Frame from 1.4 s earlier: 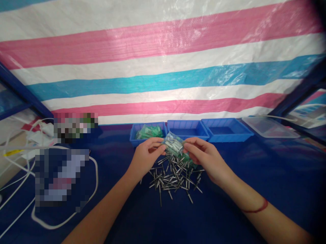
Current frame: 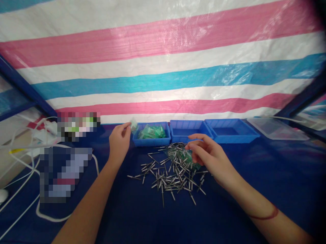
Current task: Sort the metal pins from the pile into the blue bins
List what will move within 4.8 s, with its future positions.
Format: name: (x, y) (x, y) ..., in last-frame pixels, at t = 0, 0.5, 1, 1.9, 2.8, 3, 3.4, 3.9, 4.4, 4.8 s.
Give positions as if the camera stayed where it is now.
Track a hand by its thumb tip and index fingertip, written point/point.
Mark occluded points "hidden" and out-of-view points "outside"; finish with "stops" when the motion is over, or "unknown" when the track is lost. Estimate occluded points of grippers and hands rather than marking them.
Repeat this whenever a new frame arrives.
small green-tinted plastic bag of pins: hidden hidden hidden (181, 155) (179, 150) (178, 149) (177, 146) stops
left hand: (131, 127)/(132, 124) (145, 137)/(145, 132) (163, 148)/(166, 145) (178, 168)/(178, 164) (173, 153)/(174, 154) (171, 151)/(172, 153) (169, 148)/(169, 150) (168, 146)/(168, 149) (168, 148)/(167, 140) (165, 144)/(166, 139)
right hand: (190, 144)/(189, 139) (188, 152)/(187, 150) (184, 161)/(183, 148) (188, 160)/(185, 156) (186, 150)/(184, 150) (186, 148)/(184, 152) (188, 146)/(188, 152) (189, 145)/(187, 147) (187, 148)/(187, 144) (188, 146)/(187, 142)

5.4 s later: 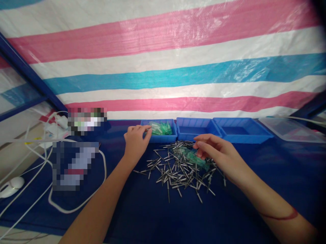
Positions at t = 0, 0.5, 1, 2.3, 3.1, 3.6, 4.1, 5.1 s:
small green-tinted plastic bag of pins: (192, 157) (192, 157) (193, 154) (186, 144) (186, 146) (175, 134) (144, 122) hidden
left hand: (151, 131)/(151, 128) (165, 139)/(170, 136) (175, 150)/(179, 147) (176, 141)/(176, 148) (175, 141)/(175, 142) (165, 135)/(165, 131) (137, 123)/(137, 121) (163, 138)/(162, 130)
right hand: (197, 143)/(194, 141) (197, 164)/(194, 150) (201, 153)/(202, 155) (199, 143)/(198, 146) (199, 144)/(195, 143) (200, 141)/(197, 136) (199, 142)/(197, 138) (188, 171)/(185, 154)

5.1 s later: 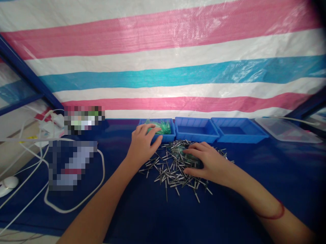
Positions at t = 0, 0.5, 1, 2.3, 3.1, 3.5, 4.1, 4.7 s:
small green-tinted plastic bag of pins: (191, 159) (186, 155) (183, 157) (183, 146) (182, 144) (182, 142) (182, 145) (142, 116)
left hand: (161, 137)/(161, 130) (180, 156)/(185, 147) (180, 160)/(183, 153) (174, 147)/(176, 148) (174, 146)/(173, 145) (173, 144)/(174, 143) (175, 147)/(175, 143) (138, 120)/(136, 116)
right hand: (186, 170)/(183, 154) (192, 157)/(188, 150) (191, 154)/(191, 153) (196, 144)/(192, 145) (194, 145)/(193, 147) (194, 142)/(192, 144) (192, 147)/(192, 144) (193, 146)/(191, 140)

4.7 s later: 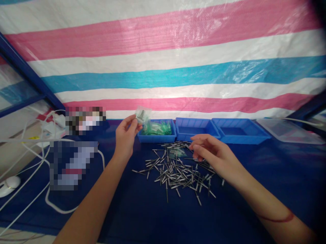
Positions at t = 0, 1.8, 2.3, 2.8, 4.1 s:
small green-tinted plastic bag of pins: (143, 117) (155, 127) stops
small green-tinted plastic bag of pins: (177, 153) (177, 153) (175, 153) (183, 151) (176, 148)
right hand: (194, 147)/(192, 141) (190, 149)/(186, 148) (186, 157)/(183, 156) (193, 149)/(191, 149) (188, 150)/(183, 149)

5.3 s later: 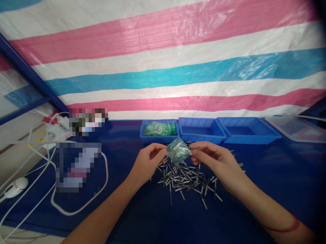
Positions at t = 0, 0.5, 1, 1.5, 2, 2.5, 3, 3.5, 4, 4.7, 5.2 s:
small green-tinted plastic bag of pins: (179, 150) (147, 124) (151, 129) stops
pile of metal pins: (187, 174) (187, 174) (187, 174) (187, 174) (191, 169) (195, 170) (197, 170) (197, 171) (193, 171) (188, 167) (189, 166)
left hand: (167, 150)/(167, 151) (142, 129)/(140, 129) (146, 134)/(146, 133) (167, 157)/(166, 146) (187, 205)/(176, 156) (195, 186)/(183, 153) (192, 184)/(184, 156) (183, 168)/(177, 147) (160, 145)/(166, 137) (215, 233)/(215, 193) (203, 217)/(201, 177)
right hand: (192, 151)/(190, 149) (196, 149)/(192, 148) (197, 149)/(193, 147) (218, 150)/(214, 144) (207, 181)/(206, 156) (198, 149)/(196, 135) (196, 141)/(190, 136) (212, 145)/(208, 137) (219, 141)/(219, 136) (212, 228)/(194, 174) (203, 195)/(191, 170)

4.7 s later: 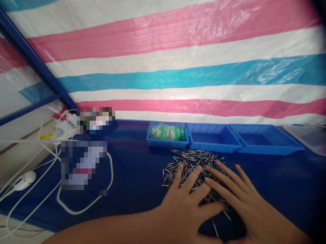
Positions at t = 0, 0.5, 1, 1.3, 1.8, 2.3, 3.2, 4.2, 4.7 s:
pile of metal pins: (197, 174) (198, 174) (196, 170) (192, 172) (191, 175) (196, 175) (202, 175) (206, 173) (205, 173)
left hand: outside/(229, 207) (214, 233)/(213, 188) (202, 213)/(201, 174) (190, 216)/(184, 175) (159, 208)/(161, 199) (155, 189)/(165, 184) (184, 170)/(195, 161) (225, 211)/(220, 179) (220, 202)/(217, 176)
right hand: outside/(204, 184) (213, 207)/(200, 178) (204, 185)/(198, 178) (206, 177)/(202, 172) (198, 176)/(195, 166) (208, 162)/(206, 157) (227, 179)/(223, 180) (226, 181)/(227, 185) (225, 182)/(225, 185)

